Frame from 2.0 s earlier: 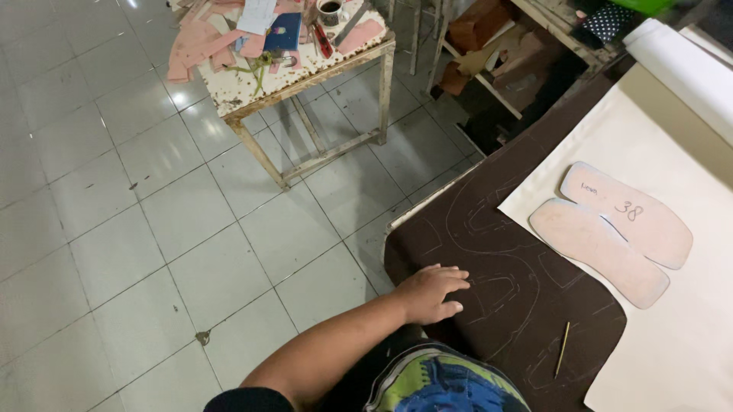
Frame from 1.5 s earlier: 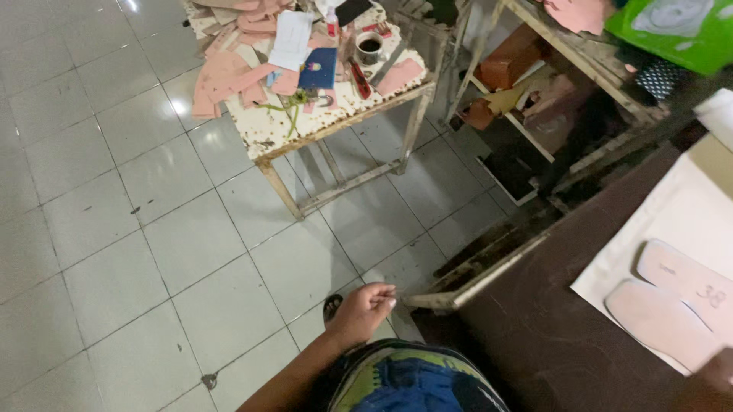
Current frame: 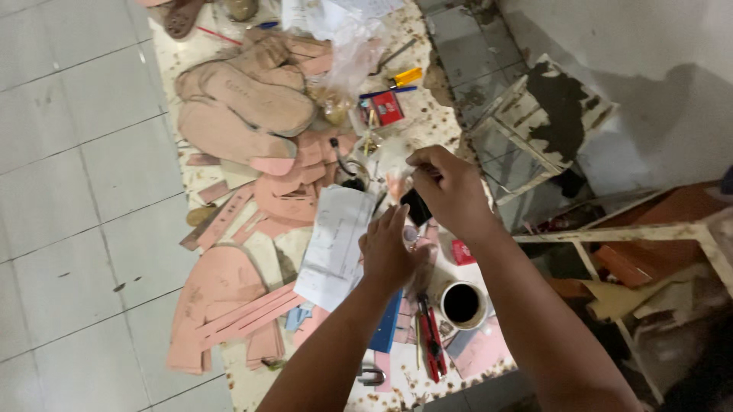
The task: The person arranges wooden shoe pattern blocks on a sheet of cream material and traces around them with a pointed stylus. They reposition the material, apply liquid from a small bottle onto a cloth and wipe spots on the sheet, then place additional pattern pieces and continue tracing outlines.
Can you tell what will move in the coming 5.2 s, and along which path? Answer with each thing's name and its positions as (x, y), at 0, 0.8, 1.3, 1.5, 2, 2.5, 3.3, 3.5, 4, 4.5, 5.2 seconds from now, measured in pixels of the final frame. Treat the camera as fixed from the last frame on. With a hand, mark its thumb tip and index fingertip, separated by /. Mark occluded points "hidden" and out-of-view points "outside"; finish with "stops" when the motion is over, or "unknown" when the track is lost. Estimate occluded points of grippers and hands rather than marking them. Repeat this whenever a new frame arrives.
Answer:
small bottle with red label: (410, 237) outside outside outside outside outside outside outside outside outside outside
white wiping cloth: (395, 172) outside outside outside outside outside hidden outside outside outside outside
left hand: (432, 241)/(407, 199) outside outside outside outside unknown
right hand: (415, 169)/(414, 158) outside outside outside outside outside unknown

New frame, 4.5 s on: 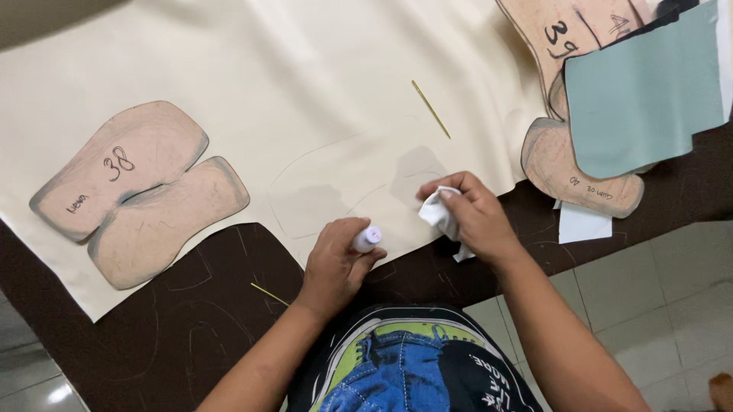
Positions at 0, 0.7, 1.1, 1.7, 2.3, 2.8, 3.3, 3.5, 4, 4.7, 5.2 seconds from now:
small bottle with red label: (366, 239) (378, 236) (367, 229) (358, 231) (354, 232) (287, 242) (284, 245) (285, 246) (286, 247) (289, 247) (307, 233)
white wiping cloth: (442, 220) (435, 249) (432, 254) (410, 260) (406, 261) (427, 174) (455, 248) (407, 188) (454, 242) (448, 189) (409, 218)
left hand: (382, 255)/(367, 224) (383, 249)/(378, 218) (368, 244)/(375, 219) (357, 240)/(367, 220) (351, 242)/(363, 221) (315, 242)/(289, 225) (310, 243)/(281, 228) (311, 243)/(282, 227) (312, 243)/(283, 227) (314, 242)/(284, 228) (324, 241)/(302, 217)
right hand: (441, 192)/(431, 186) (408, 237)/(403, 229) (401, 241)/(392, 229) (392, 242)/(382, 232) (388, 242)/(380, 235) (418, 183)/(421, 177) (422, 173)/(419, 166) (416, 188)/(413, 179) (432, 169)/(427, 161) (386, 127)/(386, 125) (400, 181)/(393, 174)

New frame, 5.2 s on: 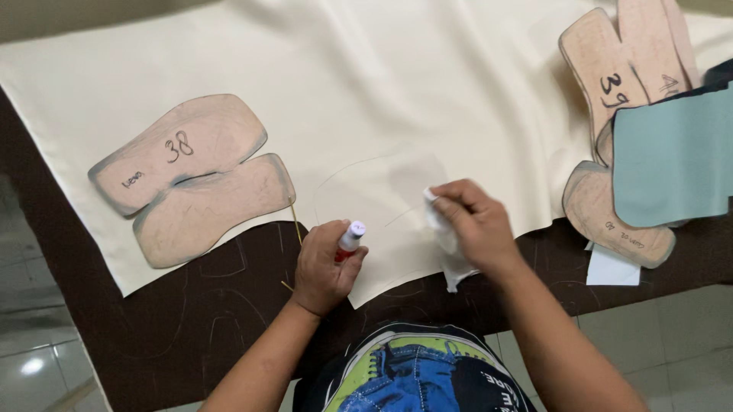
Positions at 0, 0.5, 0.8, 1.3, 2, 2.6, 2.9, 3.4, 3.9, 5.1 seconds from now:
small bottle with red label: (349, 240) (341, 240) (337, 239) (270, 225) stops
white wiping cloth: (449, 240) (390, 256) (384, 262) (479, 214) (463, 208) (415, 209) (409, 207) (425, 225) (409, 212) (414, 216)
left hand: (363, 250)/(348, 225) (346, 252)/(357, 228) (334, 254)/(356, 229) (292, 230)/(266, 202) stops
right hand: (445, 204)/(438, 196) (384, 240)/(373, 229) (375, 244)/(362, 235) (406, 158)/(407, 156) (392, 160)/(390, 152) (336, 195)/(322, 184) (328, 212)/(313, 203) (340, 239)/(323, 230) (328, 221)/(312, 209) (338, 226)/(326, 218)

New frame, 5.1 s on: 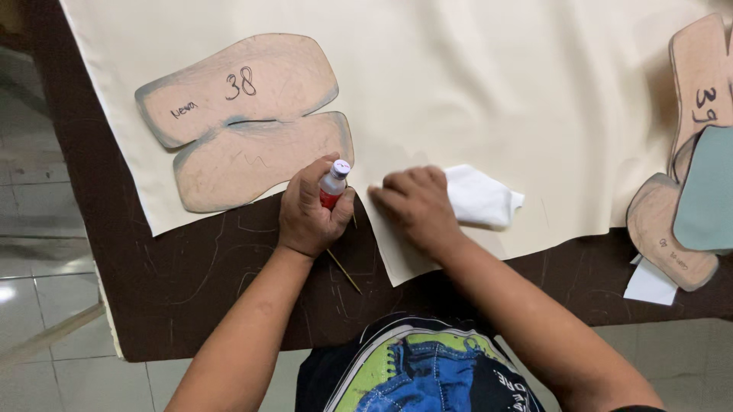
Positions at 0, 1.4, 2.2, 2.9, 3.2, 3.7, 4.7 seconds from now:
small bottle with red label: (333, 185) (443, 246) (397, 251) (437, 249) (454, 243) (431, 248) (424, 256)
white wiping cloth: (479, 198) (461, 273) (464, 202) (479, 259) (465, 278) (526, 285) (515, 298)
left hand: (353, 190)/(330, 162) (434, 256)/(464, 241) (406, 264)/(400, 228) (432, 266)/(438, 236) (444, 256)/(468, 239) (439, 264)/(436, 232) (425, 270)/(430, 241)
right hand: (393, 195)/(383, 185) (461, 249)/(448, 238) (469, 200)/(469, 196) (487, 241)/(479, 229) (466, 254)/(456, 244) (535, 233)/(535, 223) (517, 219)/(519, 212)

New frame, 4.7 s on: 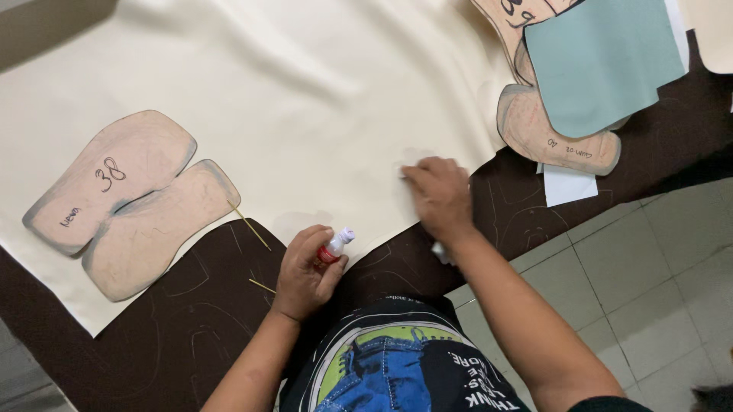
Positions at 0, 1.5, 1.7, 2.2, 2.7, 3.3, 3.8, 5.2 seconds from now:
small bottle with red label: (334, 247) (241, 300) (242, 295) (244, 293) (250, 291) (253, 290) (250, 287) (519, 195)
white wiping cloth: (441, 250) (463, 249) (442, 253) (440, 233) (388, 250) (378, 238) (391, 248) (420, 219)
left hand: (344, 259)/(330, 231) (261, 302)/(226, 291) (261, 299)/(227, 288) (262, 299)/(226, 288) (264, 298)/(228, 289) (263, 297)/(227, 287) (261, 292)/(224, 285) (301, 277)/(276, 261)
right hand: (410, 177)/(409, 170) (442, 207)/(440, 204) (428, 213)/(425, 212) (368, 251)/(360, 250) (308, 268)/(300, 264) (302, 250)/(293, 248) (327, 272)/(320, 269) (542, 193)/(575, 154)

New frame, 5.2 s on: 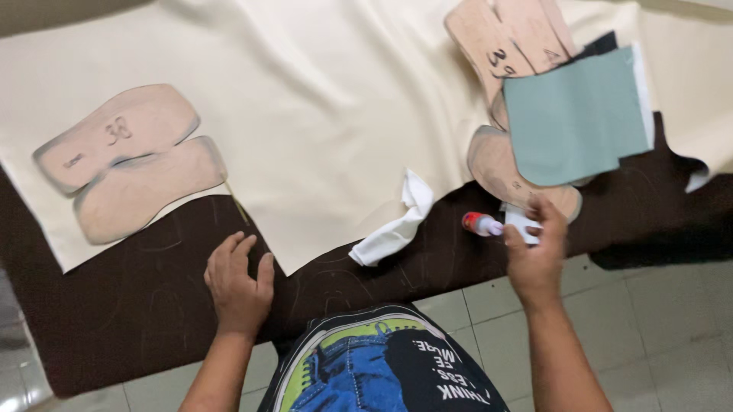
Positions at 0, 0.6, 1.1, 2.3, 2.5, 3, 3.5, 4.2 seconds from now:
double sole pattern marked 38: (133, 161) (133, 161) (125, 160) (242, 262) (244, 269) (232, 267) stops
double sole pattern marked 39 and 40: (512, 46) (512, 46) (512, 46) (499, 33) (434, 13) (148, 144) (167, 102) (190, 142)
thin gold stylus: (237, 204) (237, 204) (228, 180) (446, 85) (382, 80) (336, 122) (288, 165) hidden
left hand: (270, 258)/(250, 238) (214, 262)/(196, 243) (121, 242)/(81, 227) (192, 314)/(194, 310) (193, 316)/(175, 321) (74, 217)/(87, 212) (106, 213)/(107, 209) (99, 240)/(83, 229)
right hand: (500, 224)/(535, 194) (281, 242)/(279, 212) (205, 195)/(211, 180) (467, 7)/(452, 12) (380, 11)/(376, 6) (174, 213)/(179, 191) (254, 128)/(249, 138) (224, 154)/(236, 144)

